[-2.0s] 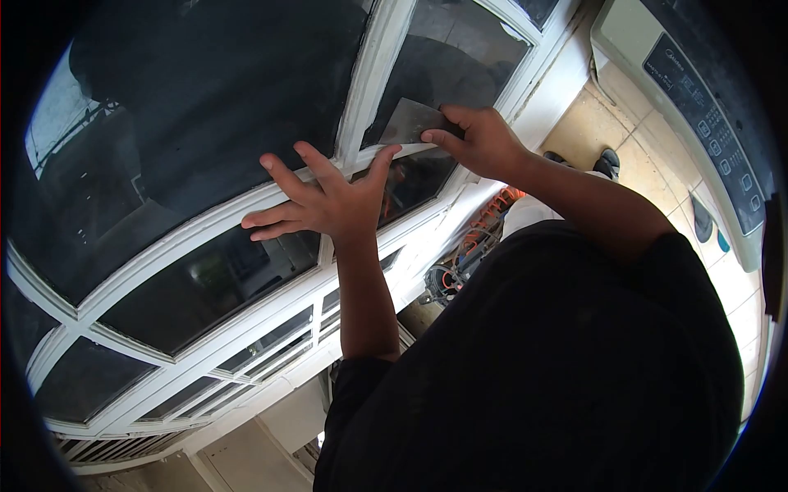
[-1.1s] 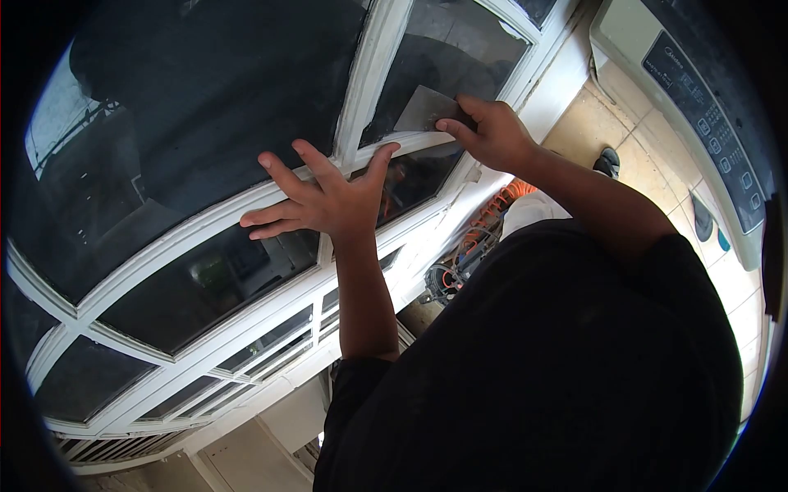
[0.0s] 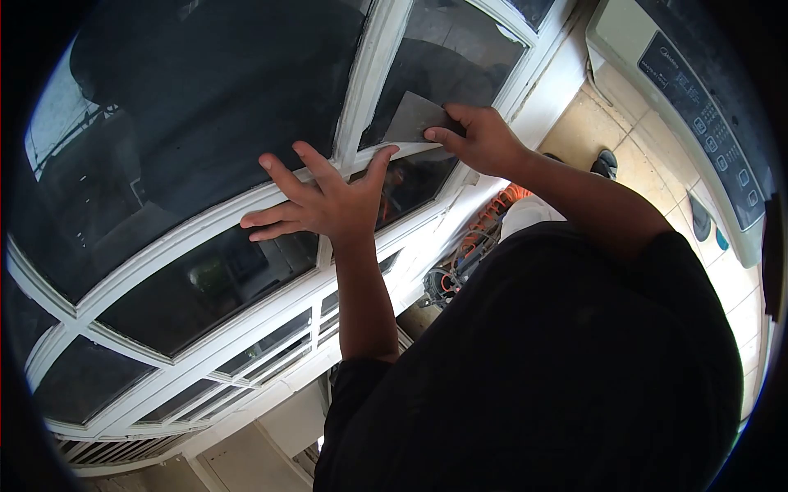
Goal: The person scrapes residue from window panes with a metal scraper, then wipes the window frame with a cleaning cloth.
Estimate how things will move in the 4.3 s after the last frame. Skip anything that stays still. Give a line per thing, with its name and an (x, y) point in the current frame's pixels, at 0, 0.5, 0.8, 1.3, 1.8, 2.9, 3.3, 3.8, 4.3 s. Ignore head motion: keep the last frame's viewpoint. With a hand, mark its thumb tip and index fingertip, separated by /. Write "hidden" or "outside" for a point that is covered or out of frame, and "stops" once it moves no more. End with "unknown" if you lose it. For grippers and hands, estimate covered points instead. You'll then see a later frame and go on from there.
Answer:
flat metal scraper: (420, 118) (420, 118) (423, 115) (416, 119) (417, 118) (400, 123) (408, 120) (402, 122) (398, 122)
right hand: (428, 137)/(443, 132) (429, 136)/(444, 134) (429, 132)/(445, 132) (425, 136)/(439, 135) (427, 136)/(437, 134) (410, 145)/(424, 144) (418, 142)/(434, 141) stops

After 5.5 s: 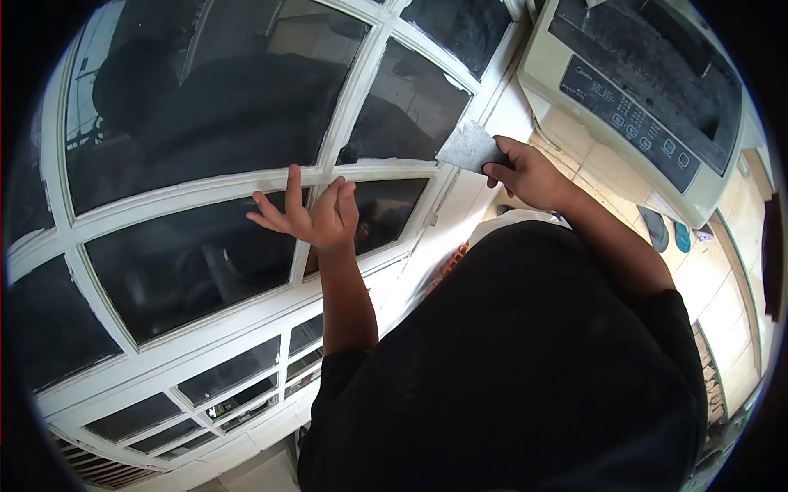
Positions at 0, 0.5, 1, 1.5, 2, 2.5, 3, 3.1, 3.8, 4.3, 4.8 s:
flat metal scraper: (472, 148) (476, 135) (428, 178) (414, 169) (399, 154) (389, 152) (393, 155) (393, 154) (389, 152) stops
left hand: (357, 181)/(342, 176) (354, 182)/(363, 173) (431, 189)/(441, 184) (402, 181)/(420, 187) (398, 226)/(384, 204) (398, 213)/(382, 180) (401, 210)/(390, 181) (401, 208)/(394, 185) stops
right hand: (488, 167)/(496, 170) (493, 154)/(491, 158) (446, 204)/(435, 169) (424, 187)/(429, 179) (390, 166)/(404, 170) (381, 161)/(394, 161) stops

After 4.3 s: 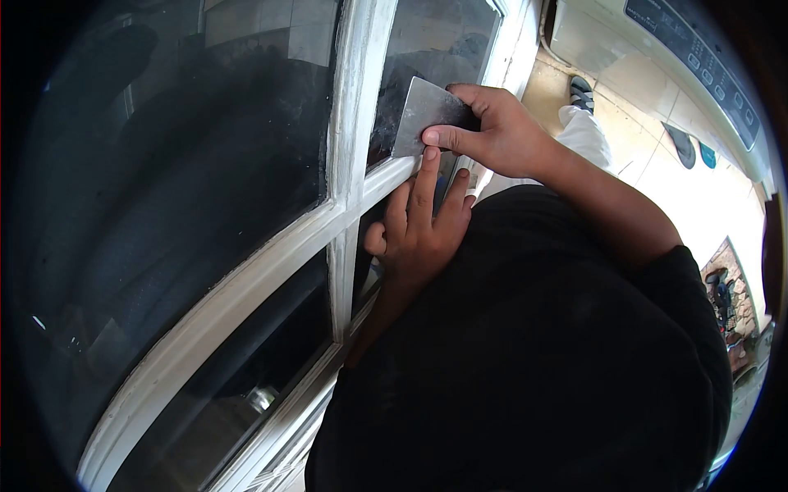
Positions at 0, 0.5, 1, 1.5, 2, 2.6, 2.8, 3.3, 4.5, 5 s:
right hand: (426, 140)/(433, 125) (426, 143)/(435, 129) (430, 141)/(440, 124) (430, 141)/(444, 124) (422, 145)/(440, 125) (438, 140)/(462, 119) (434, 142)/(458, 121) (436, 138)/(450, 119) (427, 140)/(441, 123) (431, 140)/(447, 120)

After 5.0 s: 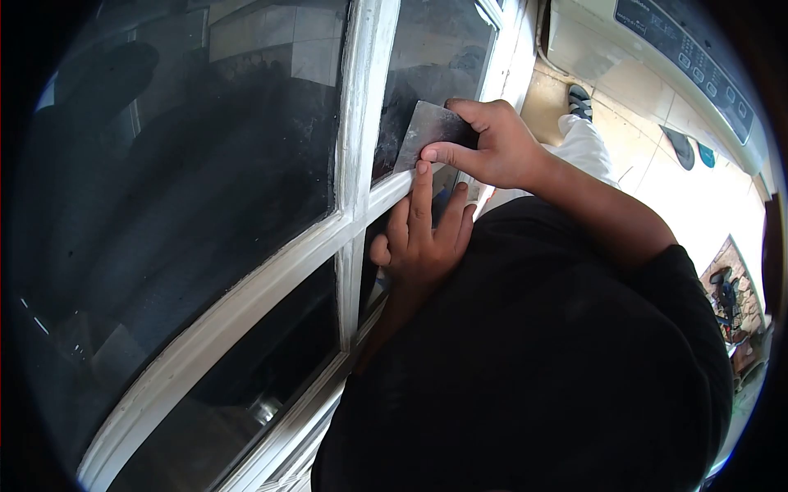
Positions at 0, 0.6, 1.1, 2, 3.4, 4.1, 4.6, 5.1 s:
flat metal scraper: (432, 134) (428, 133) (419, 136) (413, 139) (408, 144) (402, 140) (419, 118) (405, 126)
left hand: (465, 203)/(455, 183) (465, 202)/(455, 181) (467, 205)/(457, 181) (465, 206)/(455, 181) (471, 218)/(458, 189) (460, 259)/(463, 193) (438, 223)/(411, 211) (393, 178)/(324, 172)
right hand: (430, 156)/(445, 136) (426, 154)/(434, 139) (419, 157)/(428, 140) (412, 163)/(428, 138) (409, 165)/(435, 140) (419, 148)/(442, 139) (430, 133)/(440, 124) (411, 146)/(421, 128)

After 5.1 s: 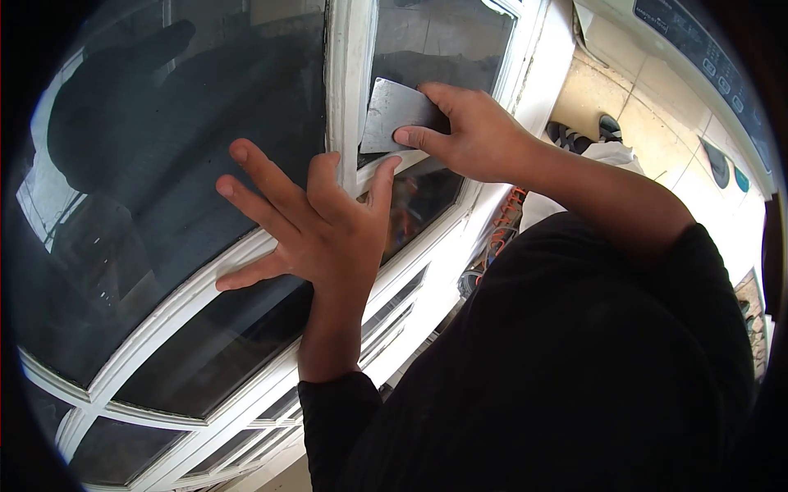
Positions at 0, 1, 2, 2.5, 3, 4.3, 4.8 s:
flat metal scraper: (400, 116) (398, 123) (404, 105) (409, 100) (406, 100) (398, 110) (395, 115)
left hand: (386, 161)/(320, 159) (373, 161)/(313, 151) (377, 146)/(319, 142) unknown

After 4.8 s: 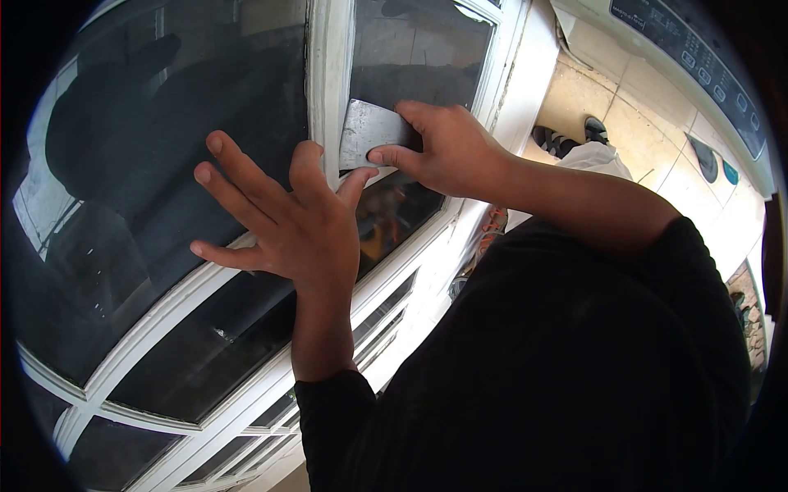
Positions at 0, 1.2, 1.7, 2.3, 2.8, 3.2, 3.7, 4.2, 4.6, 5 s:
flat metal scraper: (376, 134) (376, 121) (374, 115) (375, 115) (373, 116) (381, 106) stops
right hand: (377, 157)/(403, 131) (380, 144)/(403, 120) (379, 140)/(407, 118) (377, 138)/(404, 120) (380, 136)/(406, 114) (382, 132)/(409, 111) (384, 124)/(406, 109) stops

